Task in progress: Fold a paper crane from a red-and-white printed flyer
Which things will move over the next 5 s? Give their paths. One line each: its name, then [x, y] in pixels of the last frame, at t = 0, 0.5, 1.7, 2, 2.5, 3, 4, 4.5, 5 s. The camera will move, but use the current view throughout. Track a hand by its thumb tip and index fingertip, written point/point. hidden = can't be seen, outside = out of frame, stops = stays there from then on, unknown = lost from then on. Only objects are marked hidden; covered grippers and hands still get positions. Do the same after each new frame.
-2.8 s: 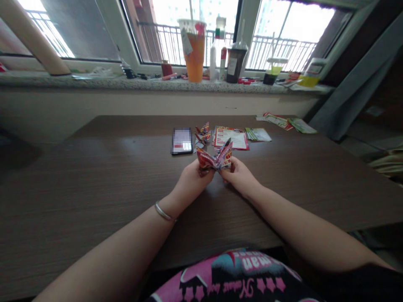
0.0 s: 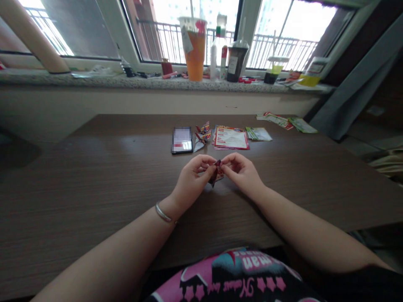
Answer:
partly folded printed paper crane: [217, 171] [217, 173] [217, 175] [219, 176] [220, 178] [217, 179] stops
left hand: [217, 168]/[215, 165] [217, 169]/[215, 167] [214, 168]/[212, 168] [217, 170]/[216, 170] [218, 172]/[218, 173] [217, 171]/[216, 174] [220, 173]/[218, 172] stops
right hand: [219, 167]/[222, 165] [218, 169]/[222, 168] [220, 168]/[221, 167] [219, 171]/[221, 169] [223, 174]/[223, 173] [220, 174]/[222, 174] [220, 171]/[222, 171] [217, 169]/[220, 167] [219, 170]/[222, 167]

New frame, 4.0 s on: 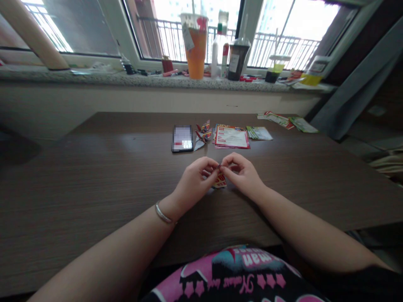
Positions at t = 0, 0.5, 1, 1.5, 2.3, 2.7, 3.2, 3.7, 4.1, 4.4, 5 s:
partly folded printed paper crane: [219, 179] [218, 182] [218, 181] [219, 181] [220, 182] [220, 179] [224, 178] [222, 186] stops

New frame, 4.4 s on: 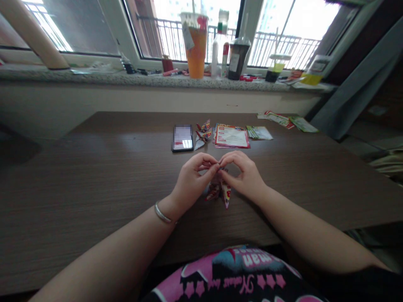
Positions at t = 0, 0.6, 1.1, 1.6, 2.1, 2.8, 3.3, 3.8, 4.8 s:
partly folded printed paper crane: [220, 187] [222, 185] [223, 188] [223, 188] [223, 187] [222, 184] [219, 186] [216, 178] [219, 173]
left hand: [220, 167]/[217, 167] [218, 169]/[219, 167] [217, 170]/[218, 169] [217, 170]/[218, 169] [217, 169]/[218, 170] [220, 169]/[218, 167] [216, 165]/[217, 168] [194, 146]/[208, 149] [226, 176]/[223, 157]
right hand: [221, 172]/[221, 169] [222, 169]/[222, 170] [221, 169]/[223, 171] [220, 170]/[221, 170] [218, 170]/[220, 168] [220, 168]/[222, 167] [219, 170]/[222, 172] [220, 165]/[226, 168] [223, 159]/[223, 163]

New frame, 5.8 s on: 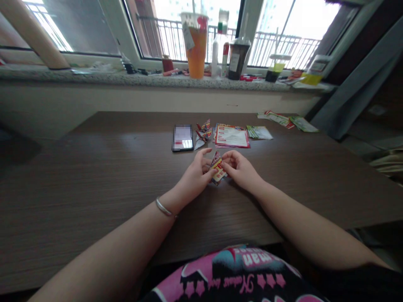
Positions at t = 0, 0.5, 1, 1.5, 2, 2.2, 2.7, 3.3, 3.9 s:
left hand: [217, 170]/[213, 152] [214, 179]/[218, 175] [216, 188]/[224, 174] [216, 188]/[224, 178] [217, 189]/[223, 179] [217, 187]/[221, 178] [209, 176]/[212, 169] [210, 175]/[206, 176] [208, 176]/[206, 177]
right hand: [220, 164]/[222, 161] [223, 165]/[221, 166] [222, 163]/[221, 161] [220, 162]/[219, 156] [222, 161]/[224, 161] [223, 169]/[222, 167] [219, 179]/[218, 175] [224, 177]/[224, 177] [228, 176]/[228, 177]

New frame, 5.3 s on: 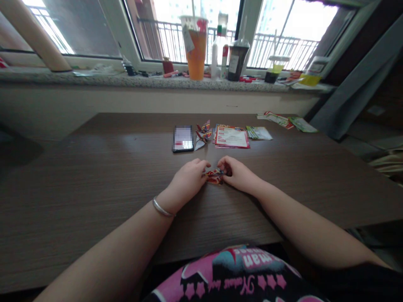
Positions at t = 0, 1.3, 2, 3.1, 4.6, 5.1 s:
left hand: [207, 175]/[210, 169] [202, 174]/[202, 177] [199, 174]/[199, 178] [203, 174]/[203, 177] [199, 176]/[202, 175] [209, 179]/[210, 177]
right hand: [223, 177]/[218, 169] [222, 178]/[223, 177] [227, 178]/[229, 177] [229, 175]/[230, 175] [226, 174]/[224, 176] [226, 174]/[224, 171]

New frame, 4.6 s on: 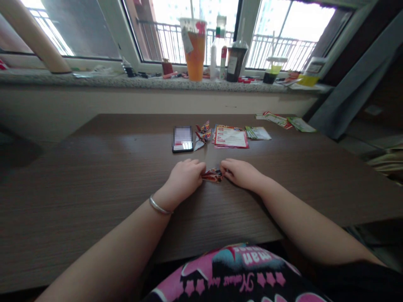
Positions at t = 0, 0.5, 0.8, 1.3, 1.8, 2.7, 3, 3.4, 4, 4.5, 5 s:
left hand: [199, 175]/[202, 175] [208, 178]/[210, 176] [211, 173]/[209, 170] [211, 176]/[211, 175] [207, 173]/[208, 176] [204, 176]/[207, 180] [200, 176]/[201, 179] [195, 178]/[196, 181] [204, 177]/[203, 176] [209, 171]/[206, 170] [215, 165]/[215, 166]
right hand: [225, 173]/[223, 175] [225, 173]/[223, 171] [220, 179]/[218, 171] [222, 174]/[222, 174] [224, 171]/[224, 173] [227, 175]/[225, 177] [224, 181]/[223, 177] [221, 181]/[225, 179] [220, 180]/[222, 176] [223, 171]/[222, 172] [223, 171]/[217, 166]

